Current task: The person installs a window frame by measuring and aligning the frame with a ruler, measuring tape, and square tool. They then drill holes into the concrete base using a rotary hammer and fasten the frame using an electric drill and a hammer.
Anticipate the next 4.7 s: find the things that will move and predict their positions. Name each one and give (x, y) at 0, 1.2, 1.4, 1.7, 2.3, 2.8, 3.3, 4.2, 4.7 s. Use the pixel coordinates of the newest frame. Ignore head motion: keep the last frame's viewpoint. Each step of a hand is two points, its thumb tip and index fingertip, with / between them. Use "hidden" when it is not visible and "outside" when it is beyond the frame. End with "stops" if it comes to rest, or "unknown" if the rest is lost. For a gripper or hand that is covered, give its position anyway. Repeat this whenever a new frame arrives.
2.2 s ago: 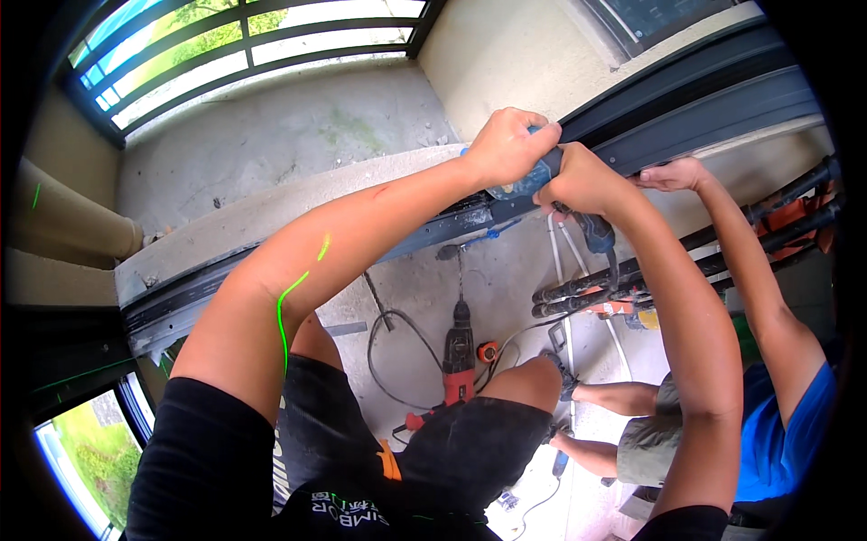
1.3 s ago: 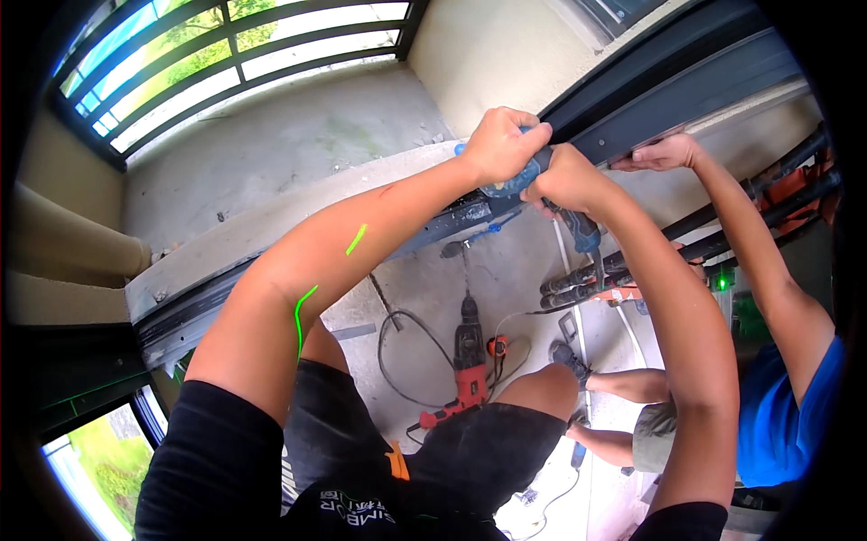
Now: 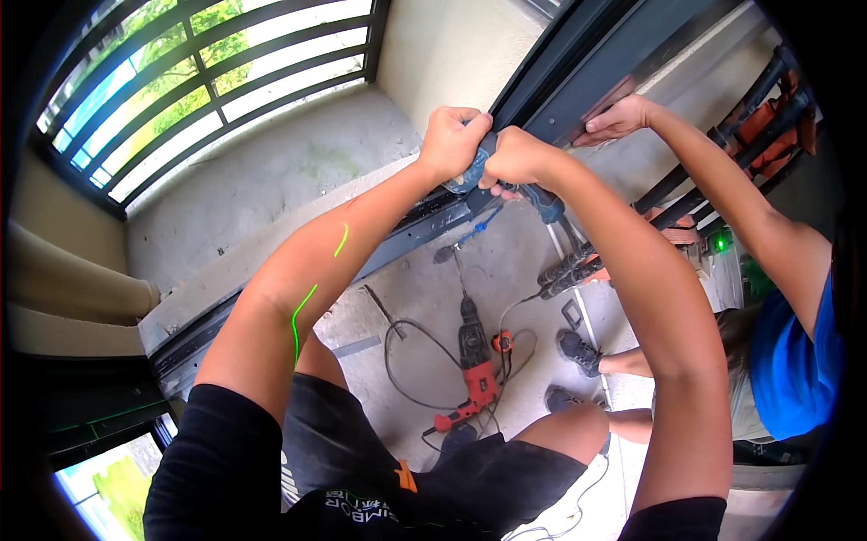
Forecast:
blue electric drill: (485, 165) (598, 246) (635, 379) (587, 503) hidden hidden hidden hidden hidden
red rotary hammer: (478, 371) (478, 371) (478, 371) (478, 371) (478, 371) (478, 371) (475, 374) (621, 271) (586, 196)
left hand: (488, 120)/(487, 132) (390, 212)/(381, 205) (380, 204)/(372, 199) (351, 186)/(349, 175) (343, 180)/(332, 179) (430, 302)/(435, 277) (490, 343)/(455, 340) (558, 230)/(587, 251) (500, 180)/(555, 203)
right hand: (484, 184)/(490, 182) (621, 291)/(616, 248) (639, 411)/(644, 384) (586, 523)/(575, 521) outside (507, 426)/(502, 427) (462, 413)/(466, 419) (659, 342)/(678, 326) (641, 251)/(657, 231)

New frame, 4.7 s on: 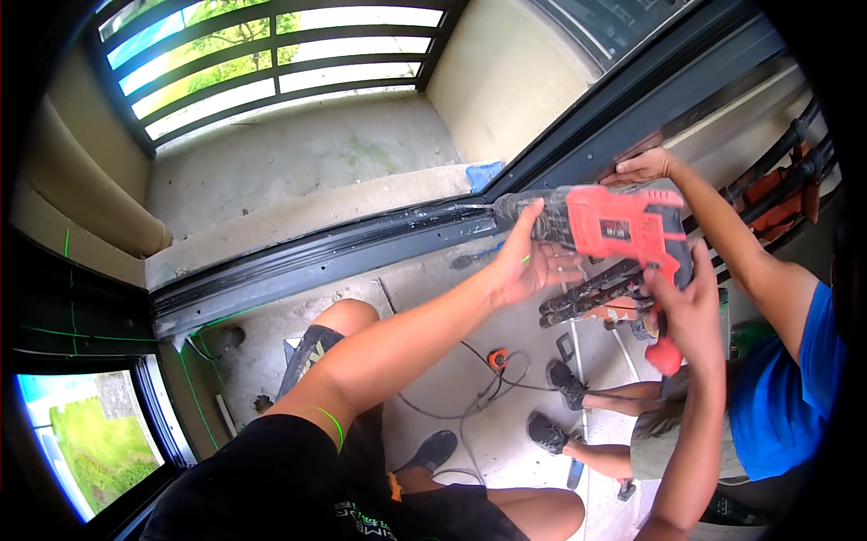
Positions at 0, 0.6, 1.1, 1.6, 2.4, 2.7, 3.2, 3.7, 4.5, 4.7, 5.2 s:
red rotary hammer: (610, 223) (560, 126) (563, 136) (567, 138) (576, 144) (570, 147) (568, 148) (565, 149) (561, 149) stops
left hand: (539, 197)/(580, 227) (554, 77)/(527, 79) (596, 82)/(591, 104) (598, 79)/(582, 104) (601, 88)/(580, 110) (598, 89)/(579, 112) (596, 91)/(576, 111) (593, 90)/(581, 108) (585, 90)/(579, 105) (584, 90)/(578, 110) (579, 92)/(571, 108)
right hand: (651, 272)/(666, 258) (605, 152)/(609, 143) (605, 157)/(611, 148) (609, 156)/(615, 153) (606, 164)/(616, 163) (601, 165)/(614, 165) (595, 164)/(610, 164) (593, 167)/(607, 163) (589, 169)/(615, 182) (586, 169)/(609, 180) (586, 169)/(605, 177)

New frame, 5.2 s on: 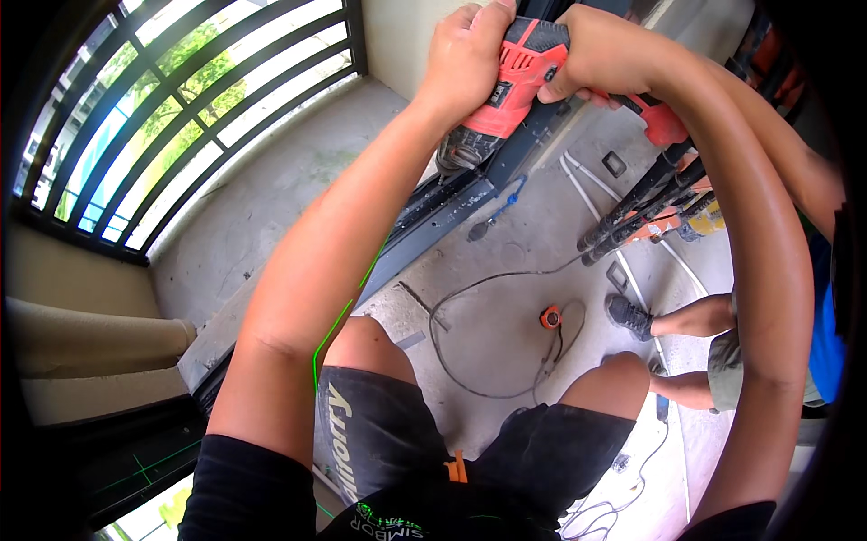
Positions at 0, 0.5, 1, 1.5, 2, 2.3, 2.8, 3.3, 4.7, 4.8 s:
red rotary hammer: (512, 87) (512, 88) (510, 91) (512, 93) (508, 96) (505, 98) (509, 102) stops
left hand: (503, 3)/(508, 27) (499, 8)/(505, 27) (499, 11)/(504, 32) (510, 13)/(510, 47) (510, 13)/(516, 48) (503, 11)/(506, 37) (513, 17)/(514, 54) (513, 20)/(519, 54) (515, 29)/(519, 62) (514, 31)/(517, 62)
right hand: (557, 98)/(587, 98) (551, 98)/(565, 88) (550, 102)/(566, 89) (550, 106)/(569, 98) (542, 109)/(576, 112) (540, 107)/(572, 110) (544, 114)/(573, 115) (547, 115)/(571, 112) (546, 120)/(561, 113) (547, 120)/(562, 112)

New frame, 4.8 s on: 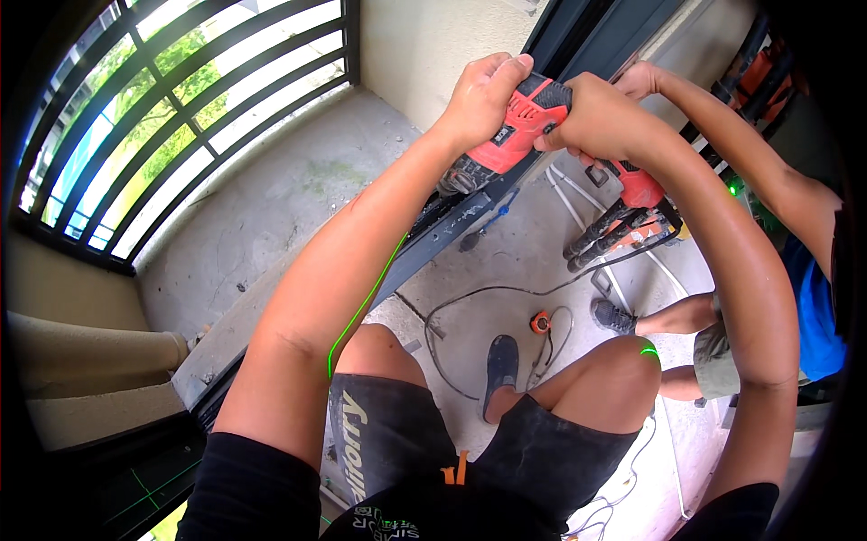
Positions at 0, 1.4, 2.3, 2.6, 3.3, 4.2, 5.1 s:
red rotary hammer: (515, 130) (505, 135) (512, 114) (512, 111) (517, 103) (516, 111) (556, 53)
left hand: (525, 59)/(524, 88) (511, 63)/(505, 95) (503, 29)/(505, 77) (504, 24)/(504, 68) (516, 14)/(510, 58) (525, 31)/(515, 59) outside
right hand: (549, 144)/(563, 137) (540, 146)/(557, 138) (545, 125)/(559, 116) (549, 119)/(564, 114) (569, 109)/(580, 103) (561, 121)/(576, 115) (618, 54)/(635, 52)

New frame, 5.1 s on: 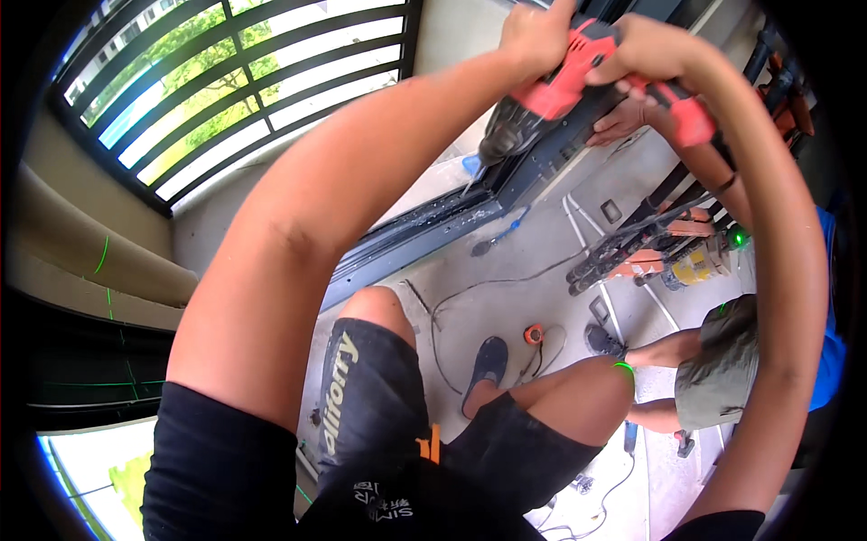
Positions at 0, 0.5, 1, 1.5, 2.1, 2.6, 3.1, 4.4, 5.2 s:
red rotary hammer: (558, 81) (597, 238) (572, 314) (494, 326) stops
left hand: (571, 13)/(563, 25) (612, 144)/(601, 174) (423, 249)/(423, 197) (409, 219)/(412, 180) (394, 213)/(397, 176) (399, 224)/(404, 185) (409, 235)/(418, 194) (433, 252)/(426, 207) (434, 249)/(428, 205)
right hand: (600, 81)/(615, 80) (661, 273)/(664, 245) (570, 344)/(571, 350) (460, 326)/(456, 325) (585, 485)/(583, 487) (579, 484)/(574, 491) (579, 488)/(573, 495) (480, 180)/(479, 179) (459, 186)/(468, 190)

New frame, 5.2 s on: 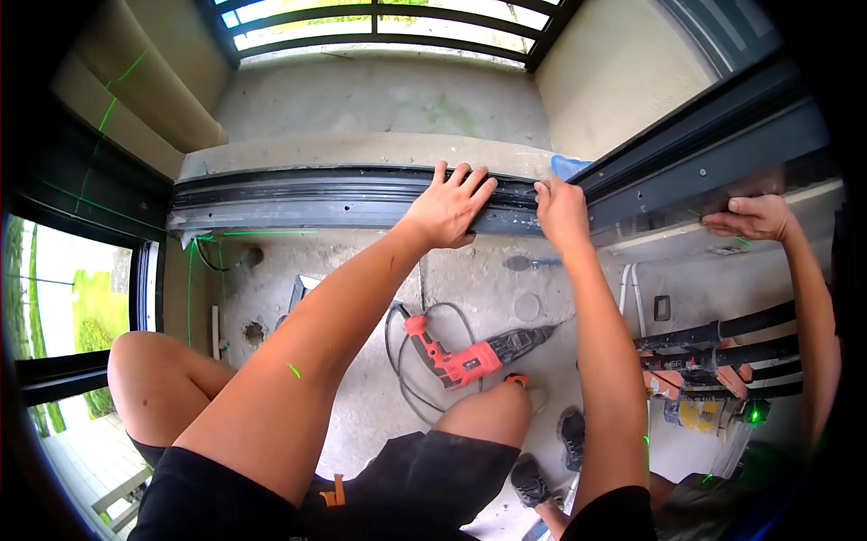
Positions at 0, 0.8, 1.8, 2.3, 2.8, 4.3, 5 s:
claw hammer: outside outside outside outside outside (548, 224) (548, 222)
left hand: (469, 233)/(490, 180) (467, 223)/(492, 173) (438, 145)/(458, 103) (446, 137)/(476, 96) (447, 187)/(474, 144) (479, 240)/(491, 180) (478, 236)/(492, 174)
right hand: (537, 181)/(543, 192) (533, 184)/(535, 183) (328, 515)/(313, 516) (309, 526)/(297, 512) outside (534, 261)/(534, 272) (533, 255)/(533, 269)

